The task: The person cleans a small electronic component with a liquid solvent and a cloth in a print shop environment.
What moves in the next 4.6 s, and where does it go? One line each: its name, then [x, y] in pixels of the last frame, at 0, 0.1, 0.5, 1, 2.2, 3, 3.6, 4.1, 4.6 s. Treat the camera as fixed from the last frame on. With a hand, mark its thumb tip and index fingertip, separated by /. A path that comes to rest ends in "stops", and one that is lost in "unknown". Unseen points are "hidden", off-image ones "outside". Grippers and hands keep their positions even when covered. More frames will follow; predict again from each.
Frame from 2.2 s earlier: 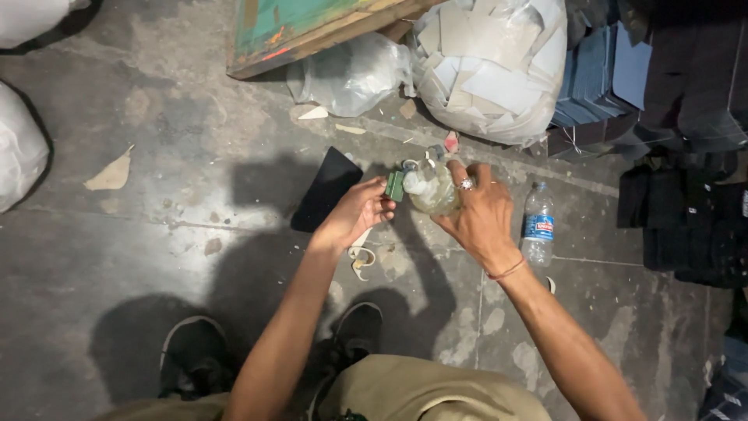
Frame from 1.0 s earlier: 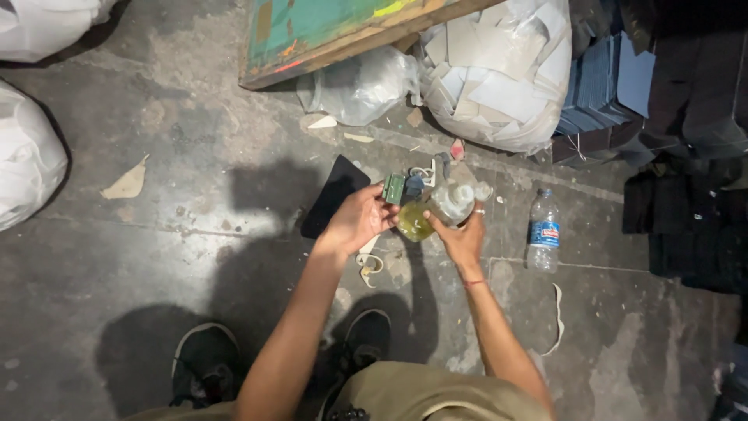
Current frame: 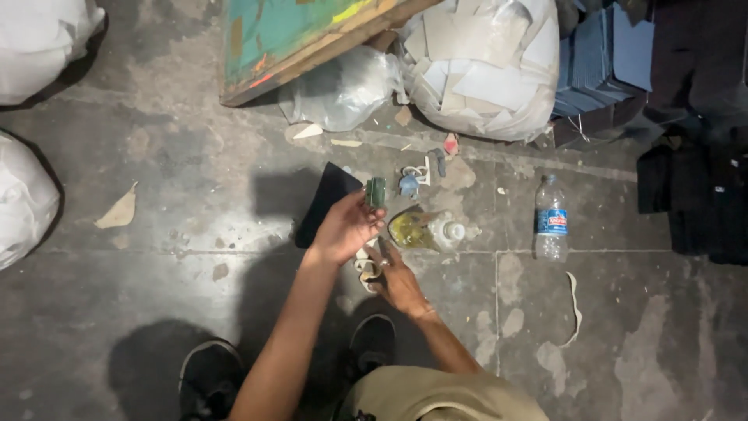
small green electronic component: [375, 193] [374, 193] [374, 189] [376, 192] hidden [365, 196] [365, 198] [370, 212] [366, 203]
small white cloth scrap: [367, 268] [367, 268] [370, 262] [420, 202] [356, 202] [347, 217] [349, 216] [360, 199] [349, 227]
right hand: [370, 285]/[371, 247] [371, 279]/[361, 249] [376, 267]/[371, 257] [424, 205]/[419, 187] [373, 208]/[361, 192] [367, 218]/[356, 206] [376, 219]/[366, 208] [377, 210]/[366, 198] [367, 230]/[355, 219]

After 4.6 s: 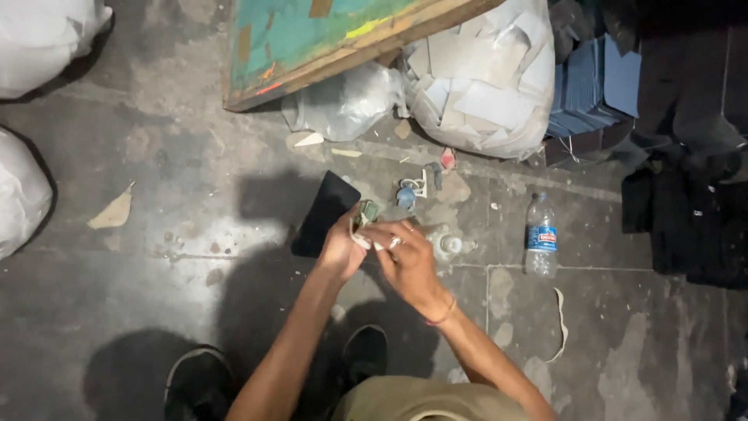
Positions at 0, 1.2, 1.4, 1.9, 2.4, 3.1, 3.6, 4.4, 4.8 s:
small green electronic component: [369, 212] hidden hidden [368, 224] [375, 215] [378, 212] [391, 217] [386, 219] [379, 216]
small white cloth scrap: [360, 235] [368, 214] [364, 206] [369, 201] [364, 235] [427, 212] [405, 200] [385, 198] [390, 217]
left hand: [353, 207]/[371, 205] [356, 205]/[376, 198] [351, 202]/[371, 203] [358, 201]/[374, 201] [360, 205]/[376, 204] [363, 208]/[379, 193] [378, 213]/[391, 199] [374, 218]/[380, 202] [372, 218]/[380, 200]
right hand: [375, 239]/[365, 227] [385, 224]/[376, 208] [381, 224]/[374, 206] [391, 221]/[381, 207] [377, 239]/[369, 227] [426, 216]/[430, 195] [408, 211]/[411, 192] [398, 206]/[394, 195] [396, 224]/[392, 212]

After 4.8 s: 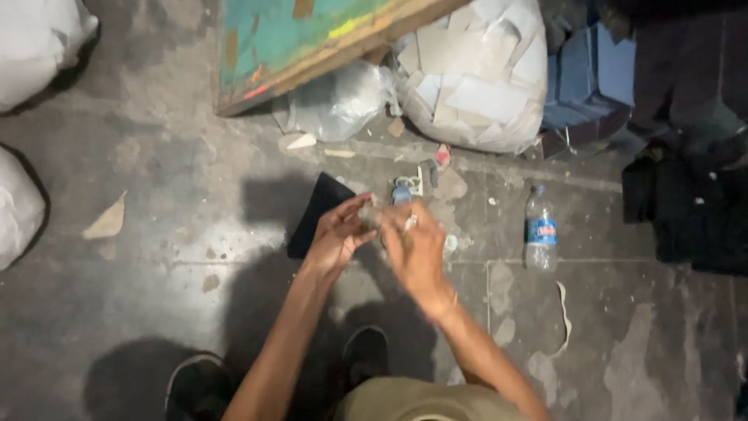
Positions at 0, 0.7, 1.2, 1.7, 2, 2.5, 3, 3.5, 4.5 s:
small green electronic component: [369, 215] [371, 219] [375, 222] [378, 216] [377, 214] [374, 224] [372, 213] [371, 218] [337, 204]
small white cloth scrap: [376, 216] [370, 230] [380, 204] [419, 213] [412, 210] [380, 212] [368, 229] [375, 200] [502, 202]
left hand: [362, 218]/[370, 200] [362, 222]/[370, 202] [366, 224]/[373, 205] [365, 217]/[377, 195] [364, 213]/[372, 197] [368, 218]/[377, 201] [361, 218]/[367, 196] [360, 220]/[366, 202] [325, 199]/[336, 191]
right hand: [383, 223]/[378, 211] [381, 237]/[378, 226] [383, 211]/[379, 198] [429, 220]/[428, 201] [423, 233]/[416, 202] [387, 233]/[381, 213] [379, 241]/[369, 230] [387, 213]/[381, 202] [493, 218]/[534, 179]

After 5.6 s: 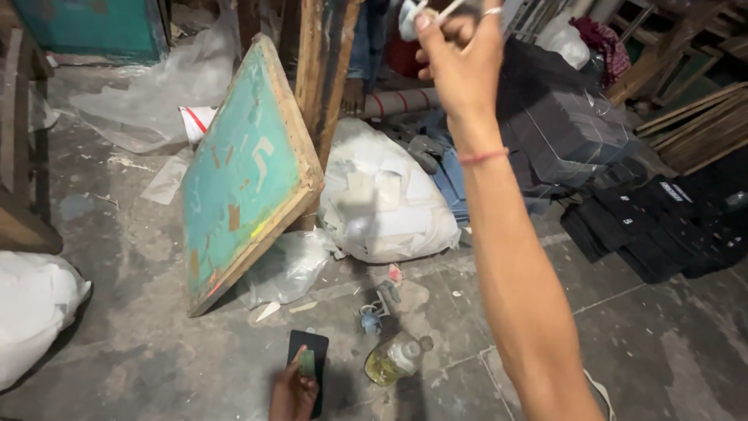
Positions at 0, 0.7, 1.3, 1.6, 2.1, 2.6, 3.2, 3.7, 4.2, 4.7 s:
small green electronic component: [306, 363] [314, 354] [316, 358] [325, 361] [326, 359] [325, 358] [339, 360] [329, 357] [326, 358] [316, 364]
small white cloth scrap: [416, 18] [321, 321] [294, 364] [297, 349] [295, 372] [298, 368] [310, 340] [346, 334] [357, 369] [340, 392]
left hand: [298, 361]/[303, 346] [297, 357]/[305, 342] [305, 361]/[311, 344] [314, 363]/[320, 349] [315, 362]/[320, 347] [317, 359]/[322, 345] [326, 363]/[331, 348] [316, 360]/[324, 340] [316, 365]/[324, 341] [302, 369]/[311, 353]
right hand: [422, 20]/outside [335, 333]/[329, 318] [310, 368]/[305, 358] [316, 352]/[311, 345] [316, 380]/[307, 374] [319, 362]/[312, 356] [327, 341]/[324, 335] [366, 338]/[359, 328] [374, 368]/[371, 364] [337, 397]/[343, 392]

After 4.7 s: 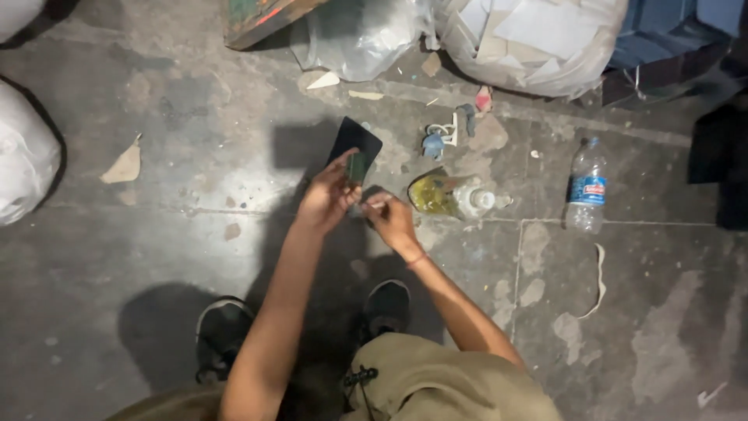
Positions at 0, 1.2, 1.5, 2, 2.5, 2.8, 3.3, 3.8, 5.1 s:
small green electronic component: [356, 167] [366, 165] [373, 164] [373, 164] [373, 164] [375, 165] [376, 166] [371, 164] [366, 160]
clear bottle of yellowish solvent: [451, 196] [436, 186] [411, 175] [401, 168] [402, 165] [404, 165] [404, 167] [429, 175] [399, 202]
small white cloth scrap: [374, 205] [376, 184] hidden hidden hidden hidden hidden hidden hidden
left hand: [341, 166]/[354, 152] [353, 163]/[366, 150] [359, 163]/[372, 151] [358, 164]/[370, 154] [357, 164]/[368, 155] [361, 165]/[369, 165] [360, 163]/[368, 168] [356, 162]/[374, 150] [352, 161]/[372, 147]
right hand: [365, 205]/[372, 202] [417, 206]/[456, 173] [412, 206]/[433, 153] [419, 197]/[425, 143] [419, 196]/[428, 139] [426, 195]/[432, 137] [428, 194]/[436, 135] [416, 198]/[458, 145] [392, 225]/[401, 205]

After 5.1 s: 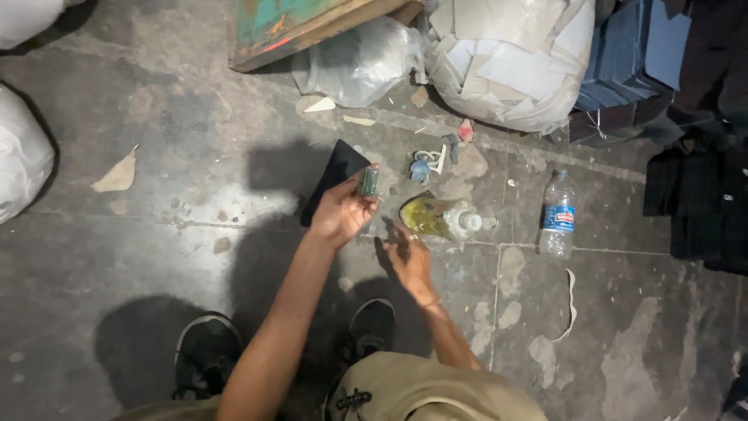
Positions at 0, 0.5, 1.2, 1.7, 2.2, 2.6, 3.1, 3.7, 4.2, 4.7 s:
small green electronic component: [369, 181] [369, 186] [367, 182] [371, 181] [378, 186] [379, 188] [379, 189] [375, 188] [380, 193] [373, 191]
small white cloth scrap: hidden hidden [403, 202] [407, 191] [398, 175] [404, 185] [393, 184] [371, 204] [385, 183] [374, 208]
right hand: [389, 245]/[398, 225] [367, 218]/[363, 208] [409, 221]/[405, 193] [405, 194]/[413, 195] [397, 182]/[400, 166] [415, 188]/[405, 165] [396, 189]/[394, 174] [385, 210]/[376, 195] [393, 196]/[384, 182] [383, 214]/[376, 200]

